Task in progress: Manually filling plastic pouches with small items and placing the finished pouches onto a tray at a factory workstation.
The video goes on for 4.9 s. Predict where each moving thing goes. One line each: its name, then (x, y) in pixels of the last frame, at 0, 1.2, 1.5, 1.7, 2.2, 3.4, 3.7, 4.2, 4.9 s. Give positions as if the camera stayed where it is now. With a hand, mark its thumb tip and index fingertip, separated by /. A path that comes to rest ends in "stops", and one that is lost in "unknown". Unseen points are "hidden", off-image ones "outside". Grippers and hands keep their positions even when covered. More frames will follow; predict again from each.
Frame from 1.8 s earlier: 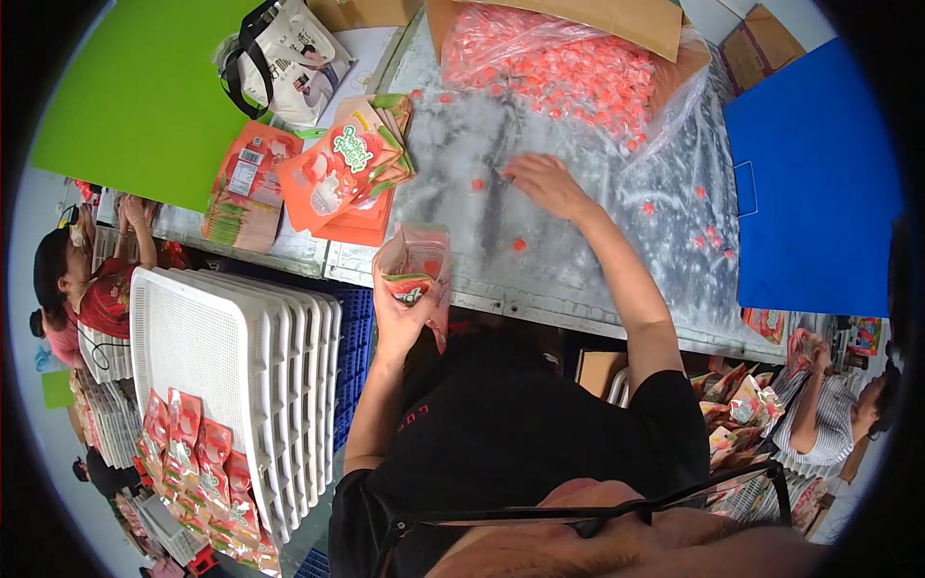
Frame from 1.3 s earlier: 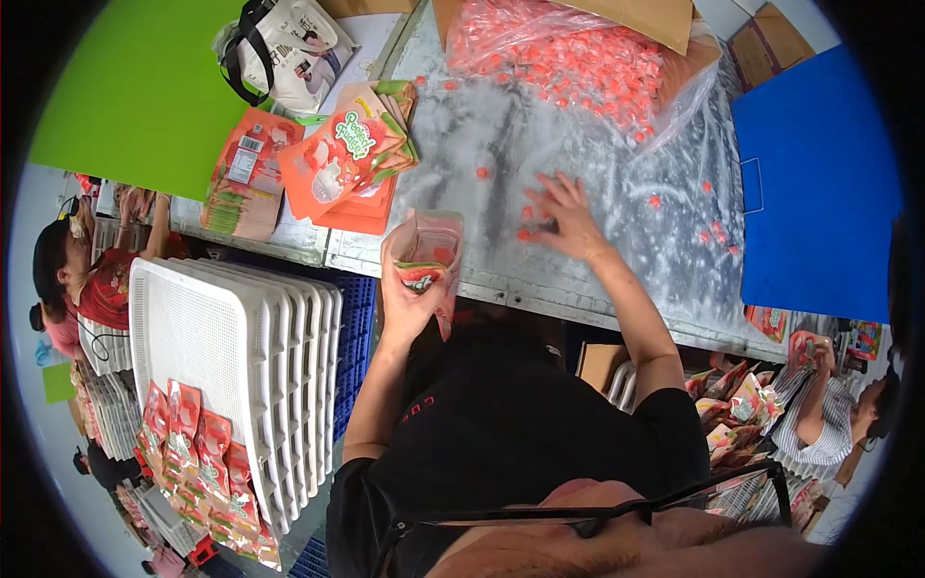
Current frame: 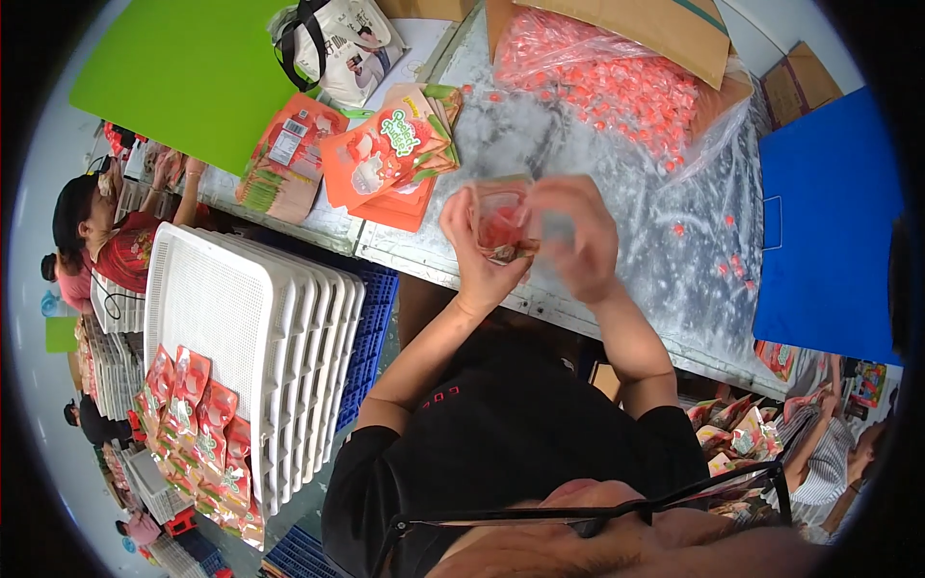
red printed candy pouch: (500, 225) (513, 253) (528, 266) (515, 271) (499, 259) (476, 262) (494, 274) (380, 299) (205, 400)
left hand: (530, 248)/(467, 190) (479, 244)/(476, 231) (466, 232)/(470, 228) (457, 230)/(461, 224) (474, 233)/(478, 230) (450, 229)/(461, 229) (477, 232)/(485, 228) (342, 258)/(360, 245) (218, 390)/(186, 389)
right hand: (561, 212)/(556, 184) (513, 251)/(500, 225) (529, 228)/(531, 218) (525, 236)/(524, 229) (526, 230)/(523, 226) (465, 286)/(468, 241) (514, 223)/(509, 213) (420, 204)/(405, 191) (534, 182)/(528, 181)

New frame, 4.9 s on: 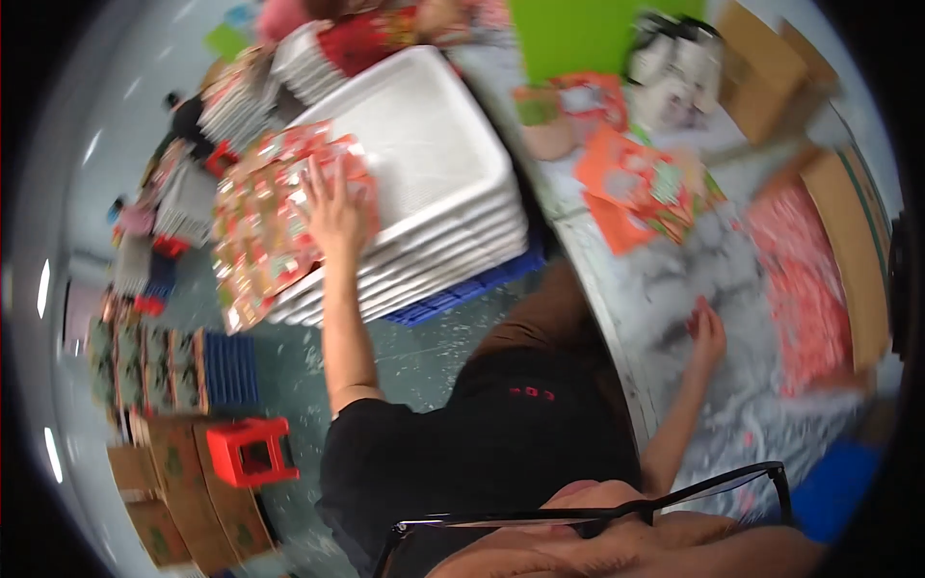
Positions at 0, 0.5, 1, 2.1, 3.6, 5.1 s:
red printed candy pouch: (344, 191) (370, 204) stops
red printed candy pouch: (643, 182) (643, 182) (629, 179) (625, 297) (601, 319) (599, 299)
handful of red wrapped candies: hidden hidden hidden (711, 329) (702, 324) (659, 325)
left hand: (351, 196)/(328, 168) (575, 156)/(566, 153) (676, 209)/(664, 195) (647, 343)/(636, 337) (598, 330)/(646, 292) (595, 322)/(638, 276)
right hand: (704, 309)/(700, 304) (683, 296)/(701, 280) (818, 298)/(834, 304) (660, 353)/(667, 333) (662, 321)/(681, 307) (648, 323)/(656, 320)

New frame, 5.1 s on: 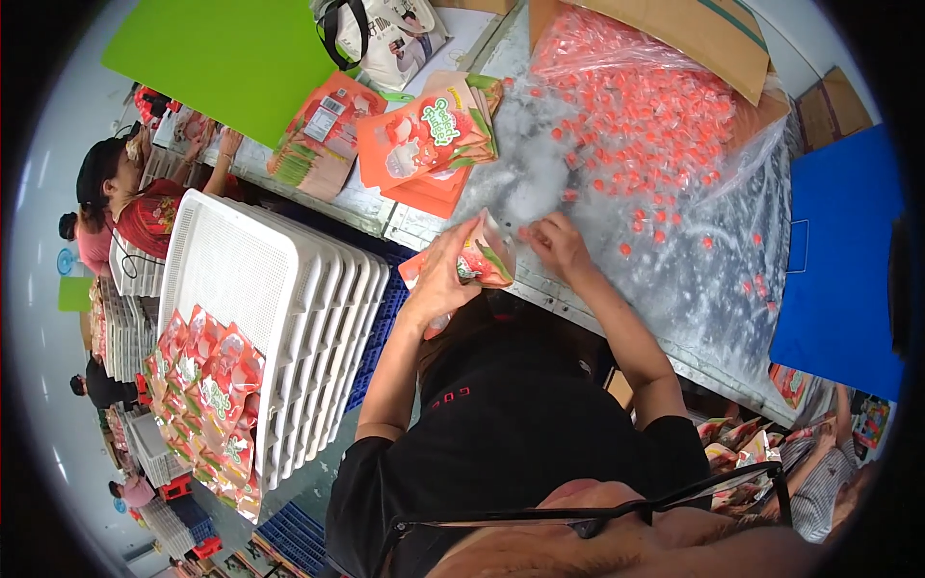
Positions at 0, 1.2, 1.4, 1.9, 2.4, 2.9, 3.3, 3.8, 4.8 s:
red printed candy pouch: (465, 263) (510, 253) (502, 253) (484, 256) (465, 254) (464, 254) (463, 252) (483, 255) (514, 245)
handful of red wrapped candies: (535, 236) (537, 216) hidden hidden hidden hidden hidden hidden hidden
handful of red wrapped candies: hidden (589, 161) (594, 162) (556, 219) (544, 211) (541, 212) (517, 227) (567, 198) hidden
left hand: (476, 285)/(475, 219) (517, 274)/(500, 211) (511, 273)/(481, 210) (501, 278)/(463, 216) (486, 276)/(443, 215) (481, 277)/(439, 216) (486, 276)/(442, 214) (496, 275)/(479, 210) (523, 271)/(493, 198)
right hand: (526, 240)/(532, 232) (567, 193)/(543, 187) (555, 173)/(573, 151) (607, 191)/(592, 178) (546, 217)/(546, 188) (536, 222)/(534, 193) (508, 246)/(499, 217) (550, 197)/(548, 198) (584, 191)/(599, 169)

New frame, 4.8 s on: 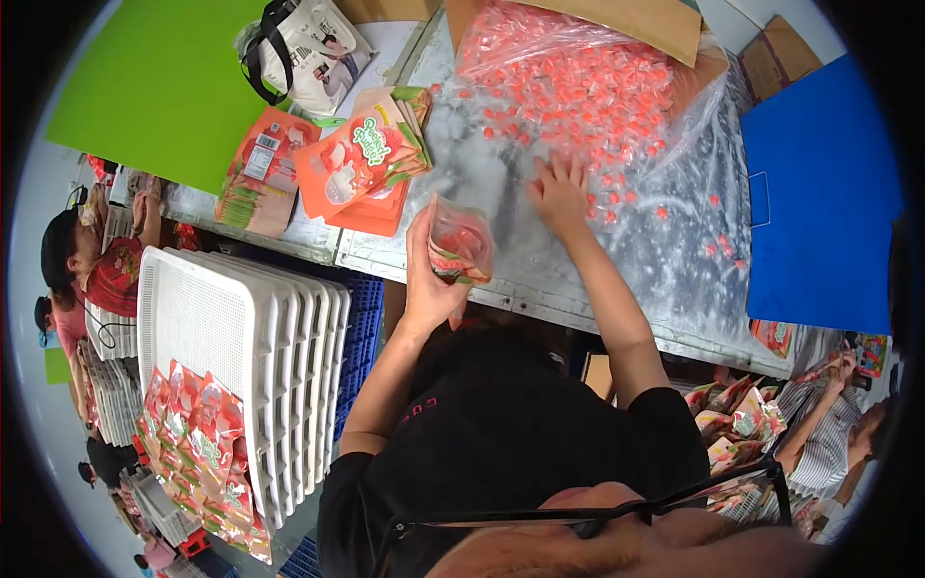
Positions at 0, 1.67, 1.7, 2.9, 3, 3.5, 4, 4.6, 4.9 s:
red printed candy pouch: (460, 250) (426, 280) (427, 281) (436, 283) (442, 280) (466, 262) (486, 248) (490, 243) (503, 241)
handful of red wrapped candies: (567, 168) (546, 196) (545, 195) (517, 215) (516, 218) (555, 192) (503, 202) (509, 199) (517, 191)
left hand: (475, 274)/(431, 207) (426, 301)/(399, 234) (425, 302)/(399, 234) (434, 305)/(408, 243) (440, 301)/(411, 239) (459, 273)/(436, 221) (490, 253)/(470, 199) (500, 240)/(479, 191) (502, 244)/(480, 194)
right hand: (527, 181)/(539, 157) (558, 200)/(566, 176) (566, 197)/(574, 173) (505, 231)/(503, 199) (500, 233)/(498, 203) (539, 194)/(542, 185) (483, 208)/(482, 184) (503, 195)/(491, 170) (516, 189)/(495, 158)

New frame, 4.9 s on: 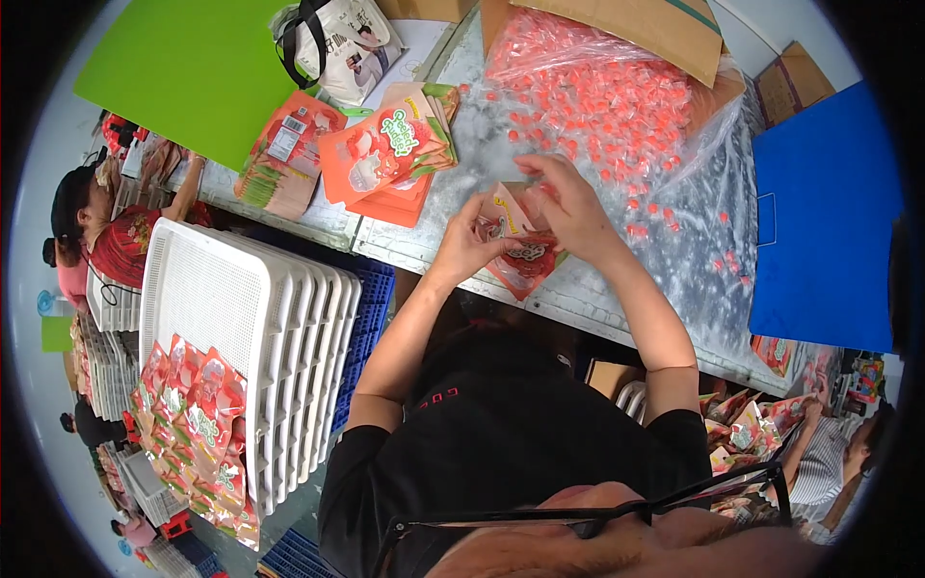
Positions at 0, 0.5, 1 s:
red printed candy pouch: (522, 241) (531, 233) (509, 227)
handful of red wrapped candies: (545, 191) (547, 217) hidden
right hand: (541, 190)/(523, 159) (550, 171)/(522, 141) (529, 229)/(514, 200)

